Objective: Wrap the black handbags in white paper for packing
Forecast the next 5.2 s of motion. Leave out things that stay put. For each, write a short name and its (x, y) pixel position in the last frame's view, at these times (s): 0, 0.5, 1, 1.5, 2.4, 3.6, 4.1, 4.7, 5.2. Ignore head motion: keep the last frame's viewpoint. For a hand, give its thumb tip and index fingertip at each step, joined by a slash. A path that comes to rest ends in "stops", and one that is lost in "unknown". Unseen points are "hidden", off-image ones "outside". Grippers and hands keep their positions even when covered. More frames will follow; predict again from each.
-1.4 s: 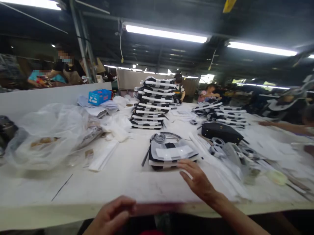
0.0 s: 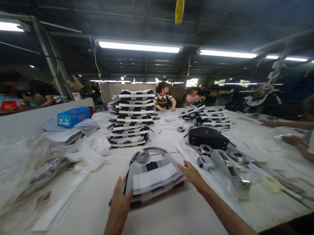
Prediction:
paper-wrapped black handbag: (153, 176) (154, 177) (156, 176) (156, 182) (170, 129) (168, 133) stops
black handbag with gold clasp: (208, 138) (208, 138) (208, 138) (208, 138) (208, 138) (207, 136) (210, 135) (227, 111) (166, 180)
left hand: (128, 188)/(125, 179) (123, 190)/(125, 189) (138, 186)/(136, 189) (139, 199)/(139, 187) (165, 174)/(166, 173) unknown
right hand: (179, 164)/(183, 161) (190, 178)/(189, 184) (170, 171)/(164, 179) (174, 172)/(172, 175) (179, 126)/(180, 129) (200, 140)/(196, 133) (202, 134)/(202, 135) (233, 96)/(235, 97) (190, 181)/(185, 186)

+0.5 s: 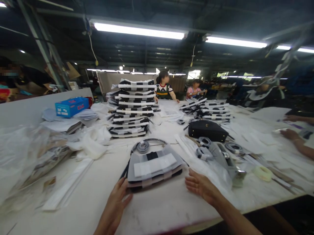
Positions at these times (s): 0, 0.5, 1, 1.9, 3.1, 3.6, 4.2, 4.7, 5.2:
paper-wrapped black handbag: (154, 166) (156, 165) (155, 170) (170, 121) (167, 125) stops
black handbag with gold clasp: (207, 130) (207, 130) (207, 130) (207, 130) (207, 129) (209, 127) (230, 103) (166, 169) (148, 192)
left hand: (125, 178)/(127, 177) (139, 174)/(137, 176) (140, 185)/(139, 175) (164, 163)/(165, 163) unknown
right hand: (189, 168)/(187, 172) (169, 161)/(164, 168) (173, 162)/(171, 165) (180, 119)/(180, 121) (200, 132)/(196, 125) (201, 127)/(202, 128) (238, 88)/(241, 89) (189, 170)/(184, 175) (169, 206)/(161, 182)

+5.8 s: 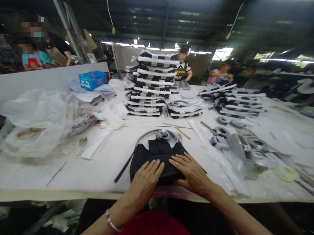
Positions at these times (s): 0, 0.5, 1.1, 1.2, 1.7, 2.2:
black handbag with gold clasp: (159, 161) (149, 136) (165, 155) (165, 155) (162, 159) (161, 158)
left hand: (154, 176)/(164, 165) (141, 142)/(141, 139) (157, 171)/(163, 162) (156, 165)/(162, 155) (156, 171)/(158, 171) (146, 166)/(157, 159)
right hand: (176, 179)/(169, 161) (205, 163)/(203, 161) (197, 162)/(193, 157) (188, 164)/(185, 156) (179, 176)/(170, 164) (184, 171)/(173, 163)

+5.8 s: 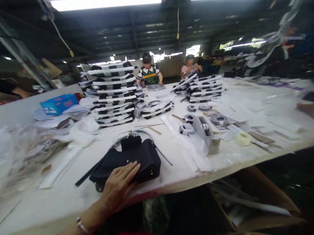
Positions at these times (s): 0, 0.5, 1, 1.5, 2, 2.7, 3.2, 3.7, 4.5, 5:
black handbag with gold clasp: (128, 164) (136, 163) (140, 162) (136, 167) stops
white wrapping paper sheet: hidden hidden (144, 159) (124, 157) (124, 161) (127, 160) (126, 160) (122, 163) (122, 163) (127, 162)
left hand: (133, 179)/(141, 166) (123, 179)/(132, 161) (127, 176)/(133, 166) (130, 177)/(132, 171) (103, 181)/(109, 174) (92, 180)/(106, 171) (91, 176)/(97, 176) (97, 175)/(99, 176) (119, 168)/(125, 163) (120, 179)/(127, 165)

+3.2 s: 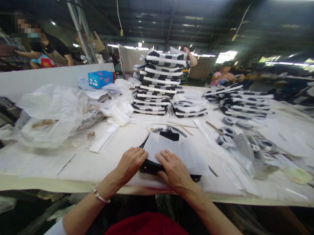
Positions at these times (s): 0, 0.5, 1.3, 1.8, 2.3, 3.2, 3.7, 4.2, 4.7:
white wrapping paper sheet: (174, 152) (173, 153) (168, 153) (168, 153) (170, 154) (169, 152) (168, 150) (166, 149) (169, 151)
left hand: (142, 155)/(146, 157) (154, 158)/(154, 159) (164, 156)/(167, 153) (160, 166)/(170, 156) (162, 166)/(170, 159) (165, 169)/(167, 157) (162, 162)/(165, 163) (163, 166)/(169, 161) (163, 167)/(169, 162)
right hand: (161, 171)/(156, 155) (158, 174)/(155, 156) (173, 179)/(169, 152) (178, 174)/(169, 156) (172, 168)/(171, 162) (170, 172)/(167, 156) (171, 164)/(166, 155) (170, 159)/(165, 153) (171, 161)/(166, 158)

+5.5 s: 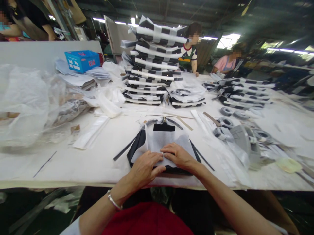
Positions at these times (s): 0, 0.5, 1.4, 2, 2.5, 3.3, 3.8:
left hand: (164, 167)/(164, 162) (164, 165)/(164, 162) (162, 160)/(163, 157) (162, 159)/(165, 160) (162, 159)/(165, 157) (168, 165)/(169, 158) (165, 159)/(165, 153)
right hand: (164, 154)/(159, 152) (164, 153)/(162, 155) (168, 154)/(164, 153) (168, 157)/(163, 156) (167, 157)/(163, 157) (159, 147)/(154, 144) (163, 144)/(160, 139)

